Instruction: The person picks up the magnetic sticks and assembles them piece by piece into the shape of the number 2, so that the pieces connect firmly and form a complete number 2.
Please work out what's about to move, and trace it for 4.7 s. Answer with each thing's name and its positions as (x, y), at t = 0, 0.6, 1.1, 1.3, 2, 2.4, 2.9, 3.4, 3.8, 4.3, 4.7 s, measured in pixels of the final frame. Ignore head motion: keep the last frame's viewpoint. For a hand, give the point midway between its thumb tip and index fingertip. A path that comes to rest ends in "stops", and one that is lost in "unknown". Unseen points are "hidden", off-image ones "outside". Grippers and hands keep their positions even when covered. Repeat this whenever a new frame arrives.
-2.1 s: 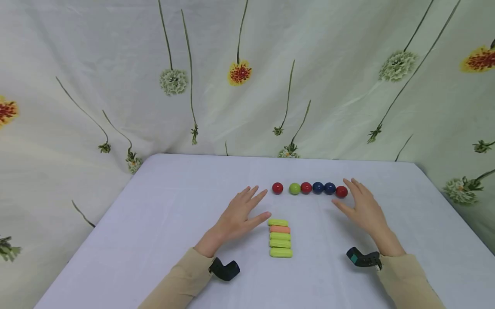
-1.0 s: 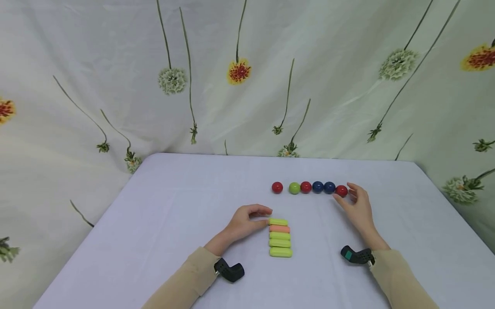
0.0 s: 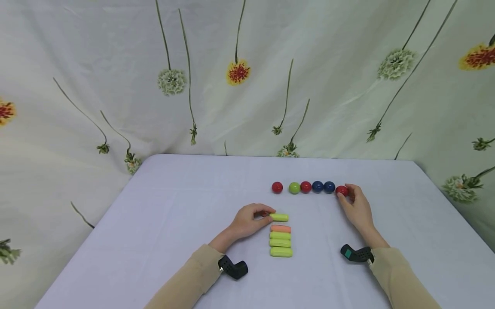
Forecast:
yellow-green magnetic stick: (278, 217) (286, 204) (288, 200) (291, 199) (290, 201) (291, 203) (291, 204) (292, 206) stops
red magnetic ball: (341, 191) (340, 190) (335, 191) (329, 192) (315, 202) (313, 203) (311, 206) stops
left hand: (264, 215) (270, 203) (273, 199) (275, 198) (274, 200) (275, 201) (275, 203) stops
right hand: (333, 189) (330, 188) (324, 190) (318, 190) (304, 202) (303, 203) (301, 204) stops

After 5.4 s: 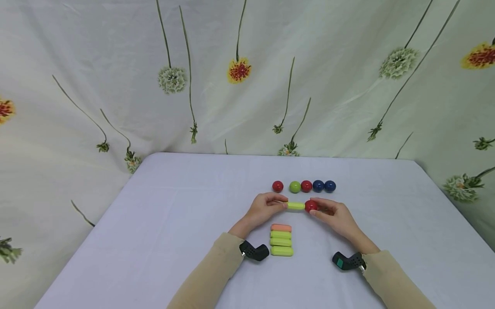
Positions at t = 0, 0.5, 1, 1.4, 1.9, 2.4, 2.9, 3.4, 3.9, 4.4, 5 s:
red magnetic ball: (278, 186) (278, 186) (278, 186) (278, 186) (278, 186) (277, 186) (278, 188) (278, 192) (279, 194) (279, 198) (280, 201)
left hand: (277, 202) (273, 196) (267, 189) (266, 185) (267, 183) (269, 184) (269, 186) (270, 189) (270, 192) (271, 197) (272, 199)

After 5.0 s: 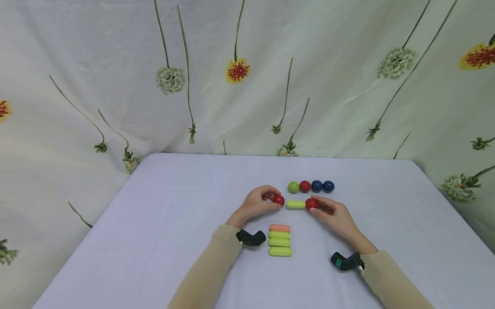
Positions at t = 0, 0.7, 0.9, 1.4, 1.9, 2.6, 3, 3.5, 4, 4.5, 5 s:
right hand: (301, 203) (301, 203) (301, 203) (303, 202) (304, 201) (305, 201) (305, 201) (305, 200) (305, 198) (292, 203) (281, 215)

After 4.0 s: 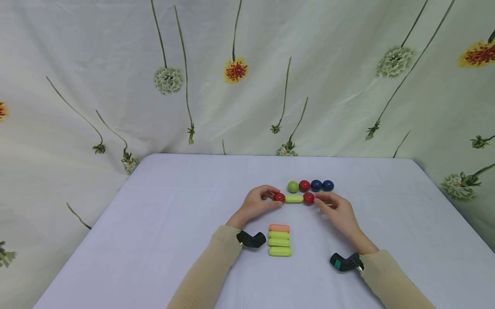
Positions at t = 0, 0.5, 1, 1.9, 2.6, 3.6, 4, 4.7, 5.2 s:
salmon-pink magnetic stick: (279, 228) (279, 228) (279, 228) (279, 228) (280, 227) (285, 225) (290, 221) (303, 213) (307, 211)
right hand: (305, 198) (292, 203) (280, 215) (274, 224) (275, 225) (278, 225) (283, 221) (294, 213) (299, 212)

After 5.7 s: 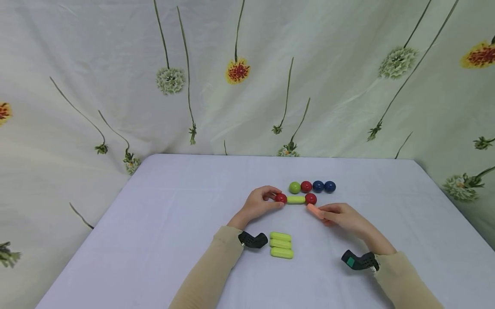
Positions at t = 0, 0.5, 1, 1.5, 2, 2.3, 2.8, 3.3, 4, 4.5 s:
left hand: (273, 198) (273, 198) (273, 198) (273, 197) (273, 198) (273, 198) (273, 198) (273, 197) (274, 190) (277, 184)

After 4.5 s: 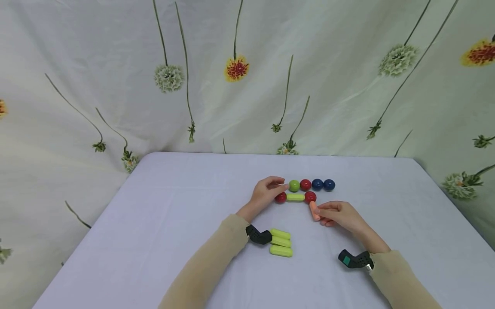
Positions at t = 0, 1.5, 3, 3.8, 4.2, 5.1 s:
green magnetic ball: (294, 185) (293, 186) (308, 204) (313, 217) (314, 220) (316, 227)
left hand: (276, 183) (284, 183) (297, 201) (303, 214) (304, 218) (306, 225)

